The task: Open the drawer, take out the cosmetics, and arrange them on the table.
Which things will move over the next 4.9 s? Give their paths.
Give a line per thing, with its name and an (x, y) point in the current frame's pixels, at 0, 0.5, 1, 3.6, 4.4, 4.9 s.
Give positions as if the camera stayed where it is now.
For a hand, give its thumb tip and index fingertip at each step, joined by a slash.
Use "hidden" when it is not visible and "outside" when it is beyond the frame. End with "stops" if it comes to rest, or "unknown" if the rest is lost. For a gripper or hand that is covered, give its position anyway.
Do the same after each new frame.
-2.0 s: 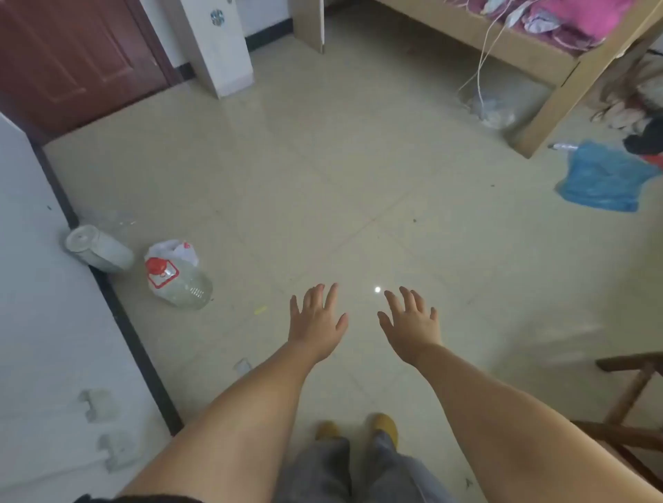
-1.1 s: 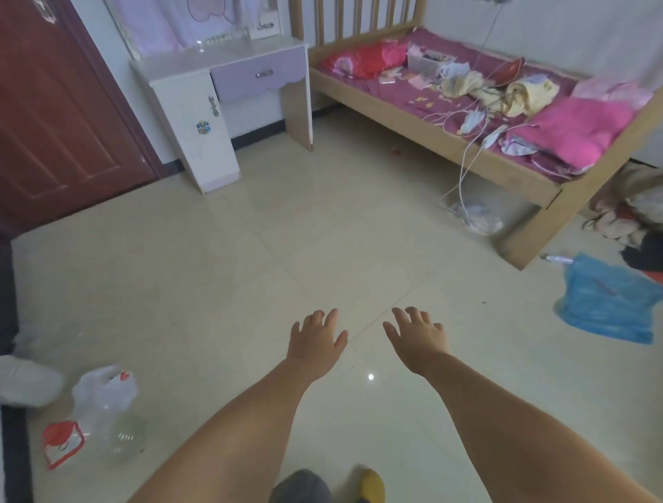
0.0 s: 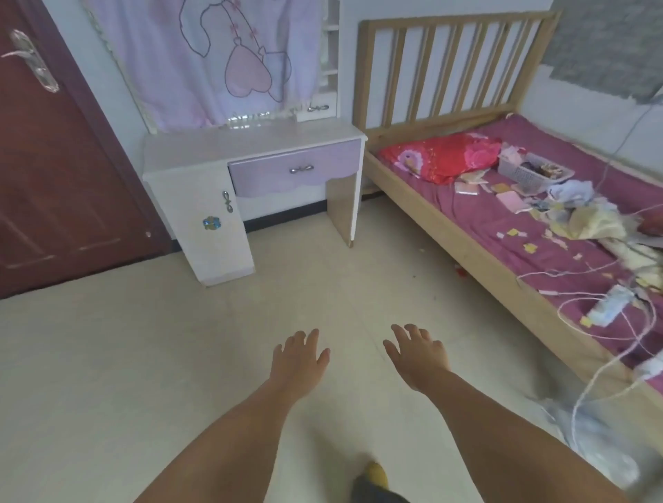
lilac-front drawer: (297, 169) (297, 169) (297, 169) (309, 187) (312, 164) (312, 164)
left hand: (325, 348)/(315, 327) (313, 230)/(303, 225) (296, 168)/(289, 171) (309, 198)/(310, 196) (340, 176)/(337, 176) (342, 165)/(340, 165)
right hand: (387, 340)/(393, 325) (357, 218)/(359, 213) (327, 160)/(329, 164) (324, 198)/(322, 195) (344, 170)/(342, 174) (344, 162)/(344, 162)

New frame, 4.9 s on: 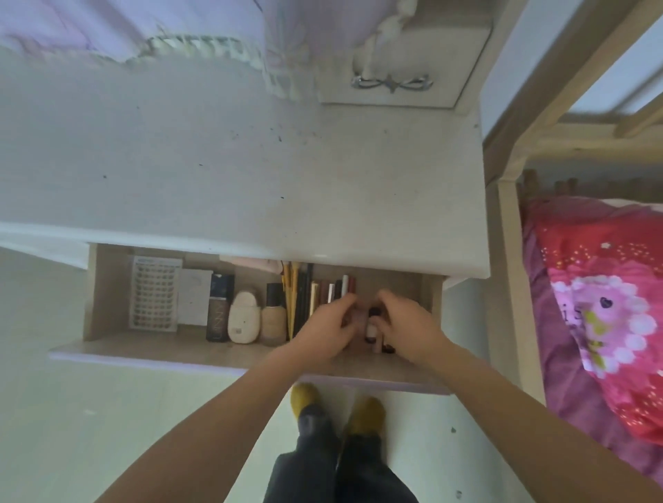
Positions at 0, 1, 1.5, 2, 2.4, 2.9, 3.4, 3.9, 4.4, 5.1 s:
dusty pink lip gloss: (357, 316) (352, 175) stops
pale tube with black ends: (373, 324) (366, 174) stops
red lip pencil: (351, 284) (351, 284) (347, 332) (338, 297) (341, 182) (334, 166) stops
slim light pink tube: (378, 343) (378, 343) (376, 327) (376, 295) (388, 179) (380, 174) stops
brown pencil with silver cap: (345, 285) (345, 285) (345, 285) (345, 285) (345, 285) (345, 285) (327, 252) (305, 211) (336, 178) (332, 172)
pale tube with black ends: (387, 345) (387, 345) (387, 345) (387, 345) (387, 345) (387, 345) (386, 337) (405, 210) (392, 176) (391, 172)
black eyeliner pen: (338, 289) (338, 289) (338, 289) (338, 289) (338, 289) (338, 289) (338, 289) (338, 289) (338, 289) (334, 338)
left hand: (361, 321)/(365, 304) (339, 193)/(343, 191) (342, 307)/(344, 289) (344, 263)/(348, 247) (344, 134)/(343, 134) (335, 264)/(336, 269) (338, 289)/(344, 266) (303, 171)/(308, 155) (339, 141)/(334, 127) (331, 294)/(333, 273)
right hand: (370, 315)/(374, 308) (389, 187)/(380, 184) (382, 319)/(377, 304) (372, 271)/(372, 266) (390, 143)/(392, 147) (381, 268)/(375, 272) (408, 367)/(397, 339) (406, 185)/(404, 185) (397, 151)/(398, 146) (402, 325)/(399, 309)

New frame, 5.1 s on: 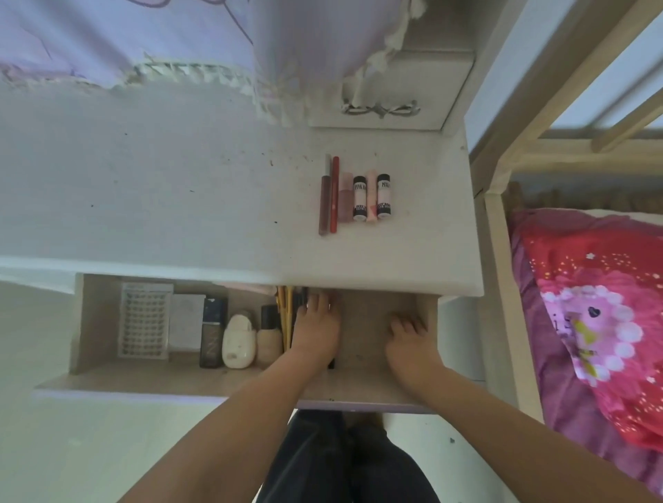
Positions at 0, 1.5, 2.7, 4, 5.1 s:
black eyeliner pen: (331, 361) (312, 191) stops
silver-white makeup pen: (325, 338) (325, 338) (284, 200) (312, 189) (312, 189)
navy lipstick: hidden hidden (422, 210) (413, 197) (413, 197)
gold mascara tube: (310, 346) (310, 346) (310, 346) (311, 323) (295, 176)
peach tube with brown cap: (312, 322) (312, 322) (312, 322) (319, 348) (307, 180)
left hand: (327, 316)/(328, 293) (323, 336)/(331, 330) (283, 167)/(290, 158) (311, 325)/(311, 311) (253, 248)/(259, 249)
right hand: (400, 344)/(395, 327) (392, 358)/(397, 354) (423, 171)/(423, 181) (318, 324)/(316, 314) (277, 262)/(274, 265)

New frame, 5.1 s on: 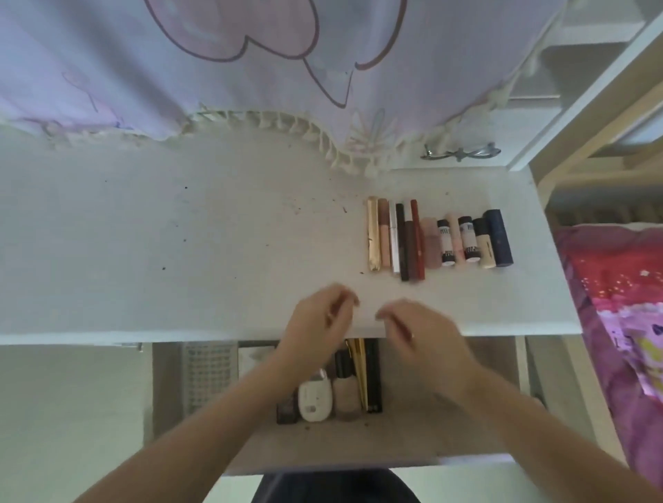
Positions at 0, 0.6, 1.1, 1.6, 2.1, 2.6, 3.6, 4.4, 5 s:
short thin black brush: hidden hidden (372, 401) (335, 249) (344, 231) stops
long black brush: (376, 375) (381, 362) (441, 418) (360, 235) stops
short thin black brush: hidden hidden (373, 377) (373, 377) (373, 377) (375, 377) (349, 253) (351, 232) (351, 232)
left hand: (352, 306)/(360, 308) (362, 350)/(361, 320) (374, 368)/(376, 356) (335, 197)/(334, 197) (341, 294)/(347, 298) (363, 348)/(359, 350) (317, 222)/(308, 237) (352, 344)/(347, 342) (348, 342)/(339, 337)
right hand: (385, 321)/(374, 321) (380, 356)/(385, 357) (430, 411)/(431, 418) (359, 231)/(354, 211) (377, 329)/(369, 330) (375, 353)/(379, 355) (335, 214)/(336, 204) (364, 356)/(365, 353) (362, 358)/(369, 352)

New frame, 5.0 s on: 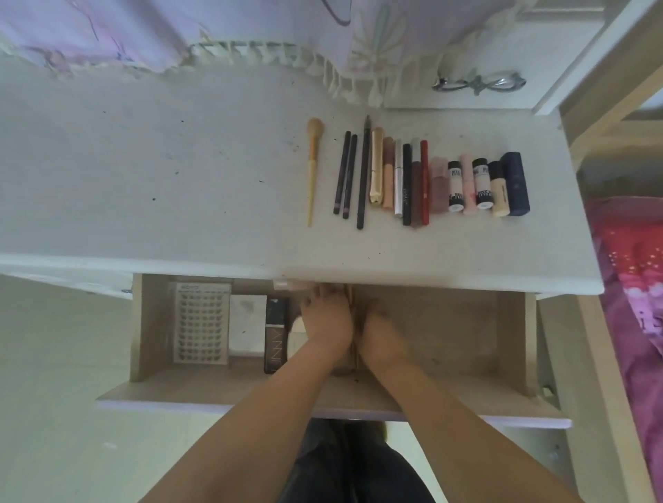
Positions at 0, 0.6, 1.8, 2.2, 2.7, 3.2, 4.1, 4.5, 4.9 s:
yellow brush with dark angled tip: hidden (348, 301) (297, 164) stops
small yellow brush: (353, 327) (396, 324) (320, 171) stops
beige foundation bottle with black cap: (333, 334) (333, 334) (333, 334) (350, 333) (357, 342) (236, 168) (315, 68) stops
black brush with gold ferrule: hidden hidden (344, 310) (367, 326) (392, 313) (291, 207) (281, 176) stops
dark square foundation bottle: (276, 335) (276, 335) (276, 335) (276, 335) (276, 335) (276, 335) (276, 335) (278, 336) (279, 351)
left hand: (344, 299)/(335, 295) (374, 329)/(368, 322) (333, 331)/(339, 322) (346, 348)/(330, 317) (352, 360)/(346, 335) (253, 193)/(239, 161) (271, 98)/(266, 79) (275, 320)/(275, 286) (278, 320)/(281, 291)
right hand: (357, 315)/(366, 311) (397, 338)/(407, 335) (347, 326)/(351, 328) (364, 308)/(372, 307) (396, 318)/(395, 317) (283, 181)/(287, 153) (284, 162)/(288, 171) (312, 324)/(316, 301) (295, 335)/(300, 318)

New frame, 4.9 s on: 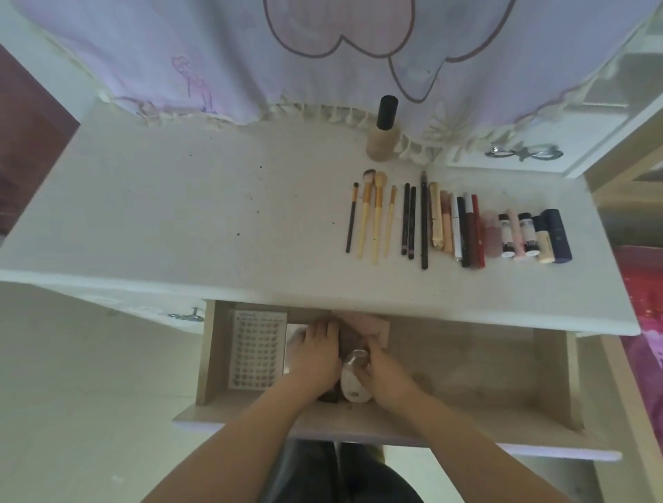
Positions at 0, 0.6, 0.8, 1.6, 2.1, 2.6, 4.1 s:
dark square foundation bottle: (331, 379) (316, 354) (286, 201) (322, 103) stops
white oval bottle: (355, 376) (365, 349) (363, 185) (347, 131) stops
silver mirrored palette: (294, 340) (294, 340) (294, 340) (294, 340) (309, 363) (299, 369) (315, 209)
peach-pink squeeze tube: (365, 327) (365, 327) (365, 327) (365, 327) (362, 326) (370, 353) (326, 190)
left hand: (333, 349)/(333, 321) (321, 356)/(321, 334) (284, 212)/(277, 184) (284, 116)/(282, 109) (301, 351)/(306, 315) (283, 349)/(292, 342) (255, 358)/(246, 317)
right hand: (352, 363)/(355, 347) (363, 341)/(353, 323) (367, 181)/(362, 167) (335, 151)/(329, 142) (370, 337)/(371, 317) (377, 363)/(375, 357) (289, 355)/(290, 351)

